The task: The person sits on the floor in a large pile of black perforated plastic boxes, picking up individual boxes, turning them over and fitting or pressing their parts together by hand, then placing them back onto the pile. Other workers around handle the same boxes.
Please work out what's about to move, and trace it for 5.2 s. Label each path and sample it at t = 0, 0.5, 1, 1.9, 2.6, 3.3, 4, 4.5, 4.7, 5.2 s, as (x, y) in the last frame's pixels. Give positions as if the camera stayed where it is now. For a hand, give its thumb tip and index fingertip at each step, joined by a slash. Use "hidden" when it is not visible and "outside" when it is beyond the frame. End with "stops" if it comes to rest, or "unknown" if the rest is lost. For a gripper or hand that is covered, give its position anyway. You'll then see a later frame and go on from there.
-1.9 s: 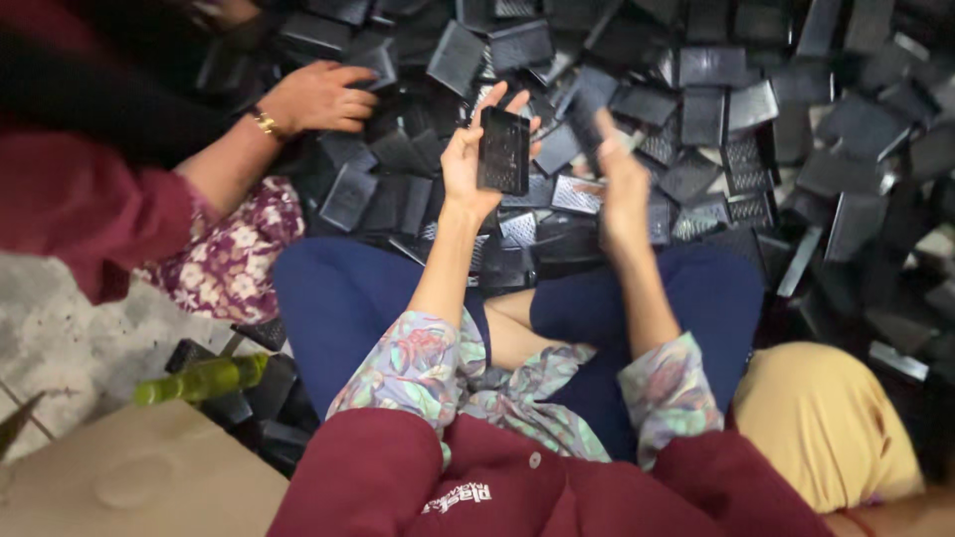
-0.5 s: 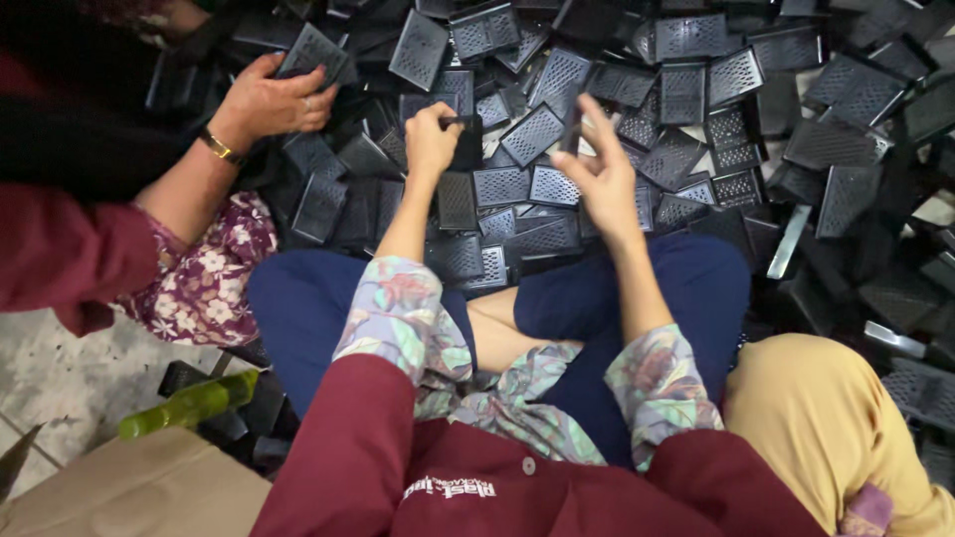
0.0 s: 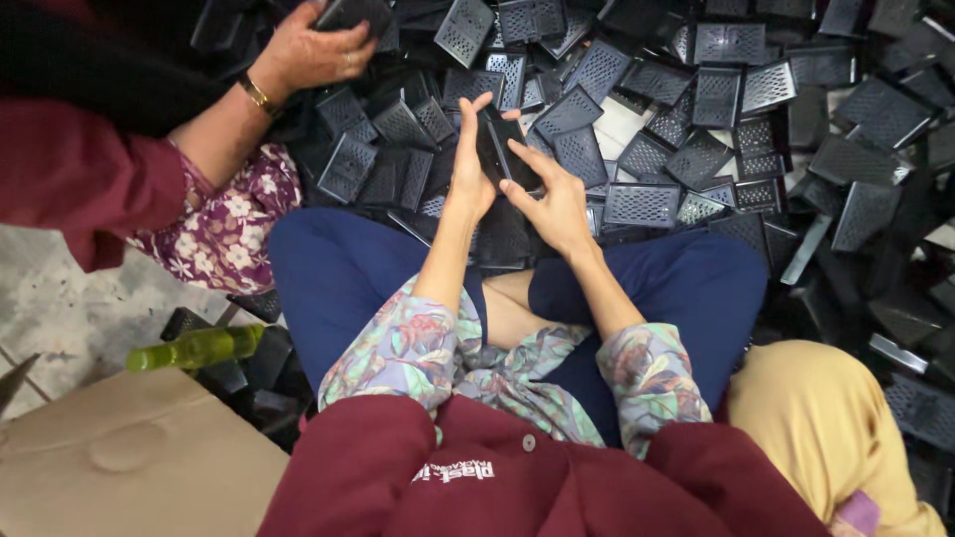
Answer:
black perforated plastic box: (498, 145) (487, 152) (494, 146) (497, 172) (529, 338) (523, 343) stops
black perforated plastic box: hidden hidden hidden hidden hidden (472, 196) (495, 175) (483, 162) (495, 175) (458, 187)
left hand: (456, 104)/(489, 97) (444, 104)/(482, 106) (459, 108)/(491, 113) (452, 162)/(469, 159) (529, 324)/(535, 310) (437, 168)/(469, 158) (456, 142)/(496, 140) (451, 123)/(484, 125) (462, 131)/(486, 135) (419, 142)/(450, 148)
right hand: (503, 187)/(515, 141) (493, 186)/(499, 145) (494, 179)/(503, 142) (502, 184)/(512, 155) (652, 108)/(651, 93) (521, 178)/(524, 170) (519, 152)/(527, 165) (488, 175)/(497, 164) (506, 165)/(503, 156) (456, 229)/(455, 175)

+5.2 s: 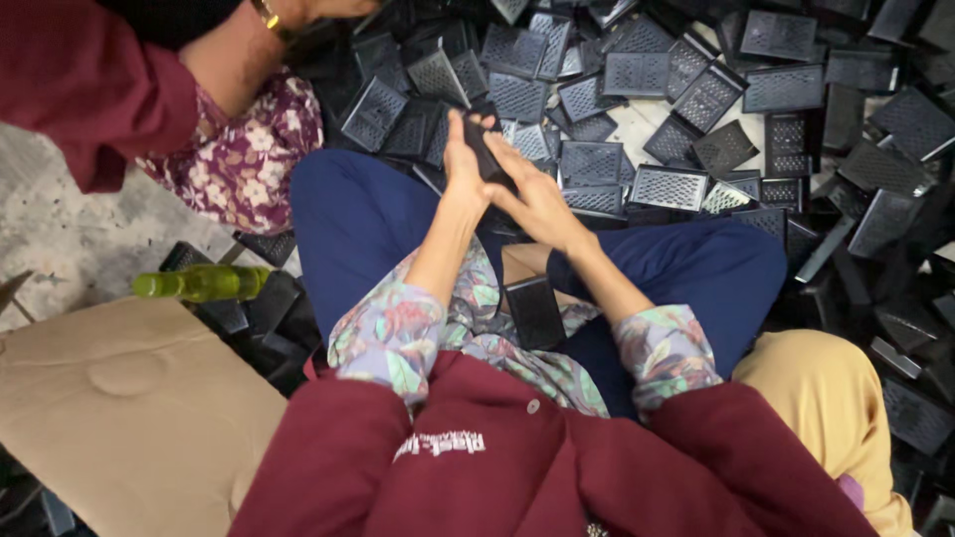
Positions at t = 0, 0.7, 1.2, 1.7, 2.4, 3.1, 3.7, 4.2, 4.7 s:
black perforated plastic box: (534, 312) (536, 312) (512, 243) hidden hidden hidden hidden hidden hidden
black perforated plastic box: (485, 149) (577, 159) (540, 260) hidden hidden hidden hidden hidden hidden
black perforated plastic box: hidden hidden hidden hidden (531, 202) (719, 116) (601, 106) (620, 104) (577, 124)
left hand: (449, 98)/(479, 109) (532, 279)/(522, 256) (506, 201)/(518, 199) (498, 202)/(518, 204) (516, 213)/(517, 192) (639, 117)/(675, 45) (571, 56)/(598, 57) (591, 73)/(613, 74) (517, 74)/(542, 81)
right hand: (482, 191)/(487, 135) (611, 143)/(616, 139) (542, 246)/(545, 220) (259, 430)/(217, 362) (537, 204)/(538, 164) (740, 101)/(703, 109) (604, 121)/(620, 91) (608, 115)/(623, 83) (558, 163)/(584, 106)

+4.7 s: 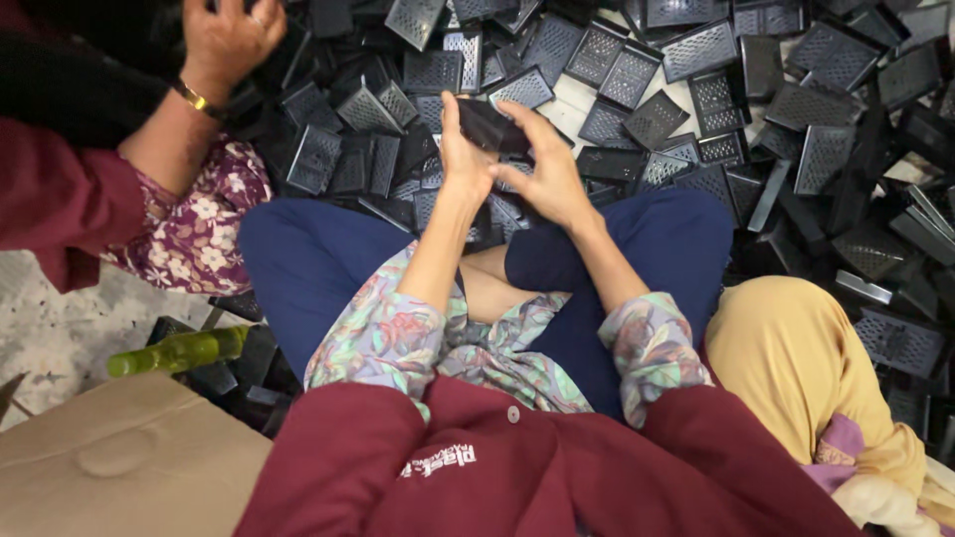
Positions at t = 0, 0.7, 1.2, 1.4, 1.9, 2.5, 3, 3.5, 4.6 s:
black perforated plastic box: (492, 127) (491, 311) (485, 288) (485, 288) (485, 288) (485, 288) (485, 288) (485, 288) hidden
black perforated plastic box: (630, 75) (627, 77) (493, 142) (501, 146) (495, 157) (482, 153) (472, 153) (489, 195) hidden
left hand: (442, 92)/(470, 94) (496, 290)/(495, 282) (468, 117)/(503, 120) (481, 127)/(515, 133) (475, 122)/(503, 118) (450, 113)/(487, 109) (432, 116)/(460, 117) (445, 174)/(459, 179) (428, 185)/(443, 180)
right hand: (495, 166)/(506, 109) (619, 60)/(643, 58) (534, 137)/(537, 115) (637, 86)/(683, 52) (593, 88)/(606, 80) (489, 166)/(495, 132) (477, 183)/(483, 135) (513, 185)/(519, 180) (314, 321)/(276, 290)

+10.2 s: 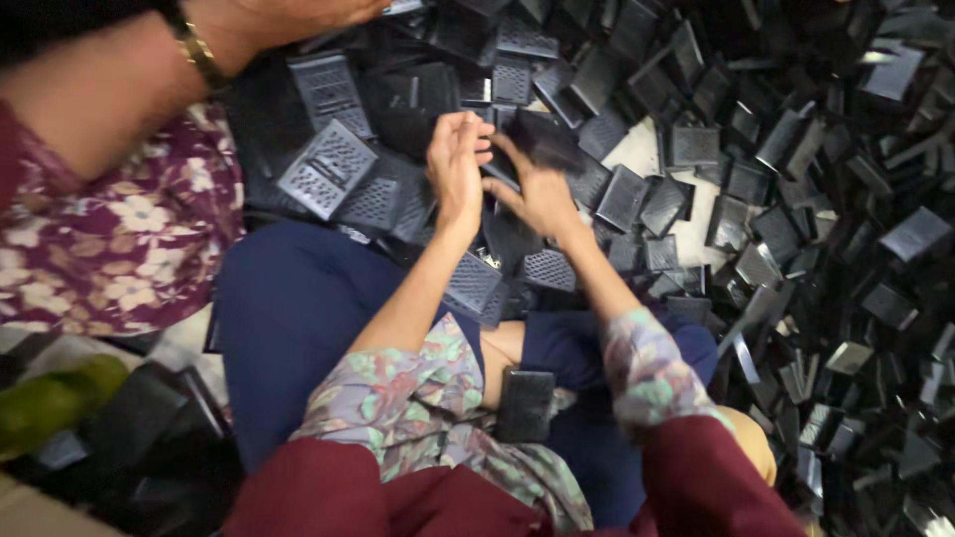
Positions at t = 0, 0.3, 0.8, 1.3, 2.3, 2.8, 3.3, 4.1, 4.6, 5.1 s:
black perforated plastic box: (525, 404) (525, 404) (525, 404) (525, 404) (525, 404) (525, 404) (515, 441) hidden hidden hidden
black perforated plastic box: hidden hidden hidden (531, 161) (512, 153) (555, 175) (531, 399) hidden hidden hidden
left hand: (466, 116)/(476, 119) (466, 121)/(479, 126) (495, 137)/(505, 145) (507, 124)/(523, 114) (491, 126)/(525, 126) (514, 138)/(531, 148) (546, 143)/(548, 157) (507, 173)/(517, 176) (488, 184)/(496, 188) (474, 185)/(474, 188)
right hand: (487, 185)/(494, 135) (565, 190)/(566, 146) (594, 30)/outside (537, 186)/(558, 132) (504, 179)/(536, 113) (571, 209)/(590, 180) (516, 419)/(521, 368) unknown

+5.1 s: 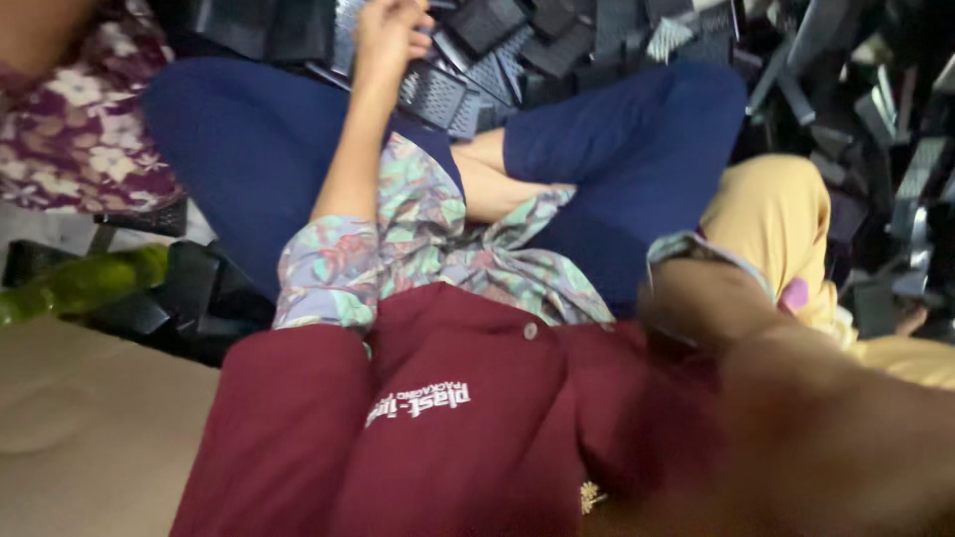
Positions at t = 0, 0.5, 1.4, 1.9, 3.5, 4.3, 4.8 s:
left hand: outside/(427, 1) outside/(429, 5) outside outside (449, 15)/(454, 23) outside outside
right hand: outside outside (409, 316)/(371, 293) (377, 241)/(345, 222) outside outside unknown

